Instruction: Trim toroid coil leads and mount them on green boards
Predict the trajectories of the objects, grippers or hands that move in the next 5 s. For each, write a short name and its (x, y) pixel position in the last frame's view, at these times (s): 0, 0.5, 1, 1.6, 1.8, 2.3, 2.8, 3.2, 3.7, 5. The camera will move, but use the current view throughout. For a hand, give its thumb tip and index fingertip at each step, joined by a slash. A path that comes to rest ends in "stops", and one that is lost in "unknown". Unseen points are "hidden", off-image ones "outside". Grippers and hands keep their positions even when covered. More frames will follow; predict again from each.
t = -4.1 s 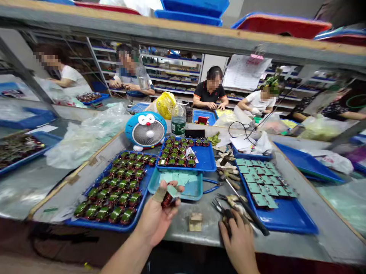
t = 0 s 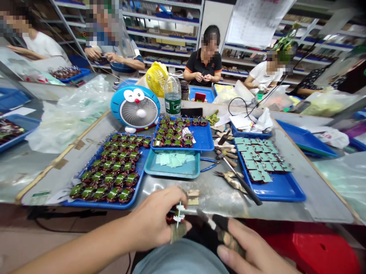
toroid coil on green board: (176, 216) (181, 212) (190, 219) (181, 208) (181, 205) (175, 194) (178, 194) (185, 205) (188, 217) (191, 187)
pliers with taped handles: (220, 232) (207, 227) (216, 221) (216, 214) (218, 209) (218, 197) (221, 199) (215, 212) (216, 221) (211, 189)
left hand: (185, 227)/(186, 213) (195, 226)/(194, 204) (200, 230)/(199, 221) (200, 222)/(192, 202) (199, 219)/(190, 200) (194, 202)/(183, 189) (193, 204)/(185, 191) (197, 214)/(196, 199) (201, 228)/(200, 219) (209, 198)/(200, 188)
right hand: (216, 250)/(213, 241) (208, 243)/(205, 234) (236, 233)/(232, 238) (221, 228)/(224, 234) (222, 223)/(225, 226) (217, 203)/(221, 206) (217, 206)/(221, 209) (216, 227)/(212, 223) (235, 231)/(230, 235) (230, 201)/(225, 201)

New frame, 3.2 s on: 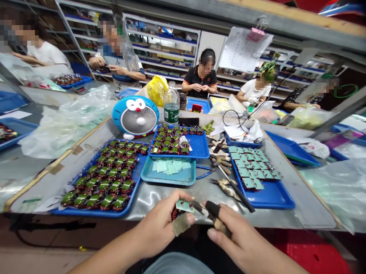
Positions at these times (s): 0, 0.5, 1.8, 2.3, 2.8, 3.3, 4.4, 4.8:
toroid coil on green board: (182, 209) (185, 220) (188, 192) (199, 193) (190, 193) (184, 190) (188, 205) (189, 213)
pliers with taped handles: (210, 217) (211, 226) (207, 194) (213, 194) (212, 202) (209, 212) (209, 213) (213, 220)
left hand: (194, 217)/(192, 204) (197, 231)/(196, 222) (205, 203)/(196, 193) (201, 200)/(198, 179) (203, 205)/(192, 185) (196, 198)/(182, 173) (201, 215)/(197, 204) (205, 221)/(200, 210)
right hand: (212, 232)/(208, 228) (230, 235)/(225, 239) (224, 206)/(220, 207) (208, 194)/(205, 184) (208, 198)/(207, 192) (205, 208)/(204, 199) (218, 228)/(218, 231) (228, 230)/(228, 236)

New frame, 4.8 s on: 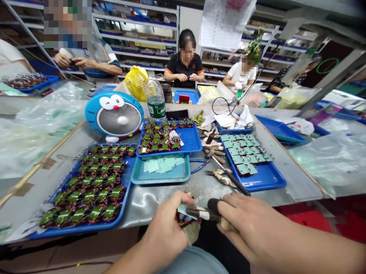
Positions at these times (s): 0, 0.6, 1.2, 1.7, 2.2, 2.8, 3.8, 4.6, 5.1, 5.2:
toroid coil on green board: (184, 215) (180, 211) (182, 210) (180, 199) (192, 216) (182, 216) (174, 194) (181, 211) (178, 215) (175, 209)
pliers with taped handles: (209, 216) (211, 217) (214, 209) (214, 197) (209, 200) (206, 206) (208, 194) (204, 200) (205, 205) (203, 203)
left hand: (201, 220)/(194, 209) (200, 216)/(190, 208) (201, 216)/(195, 207) (199, 211)/(181, 173) (203, 218)/(199, 217) (195, 227)/(193, 222) (192, 201)/(174, 181) (194, 213)/(194, 212) (188, 220)/(193, 219) (187, 219)/(186, 209)
right hand: (226, 225)/(225, 231) (216, 232)/(221, 235) (230, 220)/(226, 226) (217, 205)/(215, 206) (230, 204)/(225, 206) (229, 223)/(227, 224) (203, 203)/(199, 196) (223, 203)/(220, 207) (227, 222)/(226, 223) (215, 222)/(215, 219)

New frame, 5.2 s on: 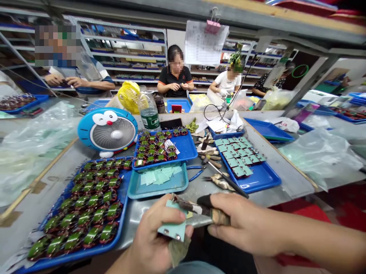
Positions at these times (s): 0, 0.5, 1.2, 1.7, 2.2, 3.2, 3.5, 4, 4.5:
toroid coil on green board: (174, 221) (160, 204) (186, 217) (184, 206) (186, 204) stops
pliers with taped handles: (204, 212) (209, 195) stops
small hammer with black grip: (226, 178) (226, 178) (226, 178) (226, 178) (226, 178) (226, 178) (226, 178) (221, 172) (235, 200)
left hand: (187, 230)/(185, 220) (125, 190)/(161, 178) (191, 228)/(188, 200) (192, 215)/(188, 197) (193, 215)/(188, 196) (192, 217)/(188, 197) (192, 217)/(187, 195) (190, 217)/(185, 195) (194, 213)/(190, 197)
right hand: (215, 230)/(214, 227) (207, 201)/(209, 195) (192, 225)/(185, 205) (197, 214)/(193, 199) (192, 214)/(188, 196) (198, 215)/(195, 192) (197, 210)/(194, 189) (225, 181)/(225, 182) (231, 197)/(228, 203)

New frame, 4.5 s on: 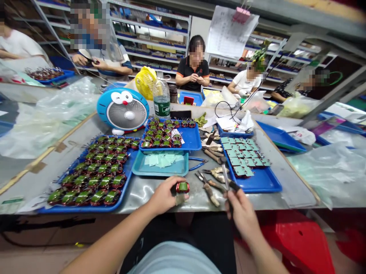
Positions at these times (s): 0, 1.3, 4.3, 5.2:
toroid coil on green board: (182, 187) (181, 187) (170, 190) (192, 171)
small hammer with black grip: (230, 192) (205, 216) hidden (234, 187)
left hand: (189, 197)/(187, 183) (188, 193)/(186, 186) (175, 185)/(177, 184) (191, 161)/(190, 170)
right hand: (226, 190)/(223, 195) (207, 224)/(203, 211) unknown

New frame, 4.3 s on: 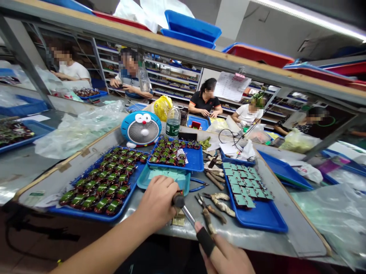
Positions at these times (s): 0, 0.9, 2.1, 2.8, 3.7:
toroid coil on green board: (173, 203) (195, 188) (193, 199) (193, 191) (203, 194)
left hand: (178, 199)/(180, 198) (196, 177)/(193, 186) (194, 186)/(196, 191) (192, 198)/(200, 181) (199, 197)/(209, 183)

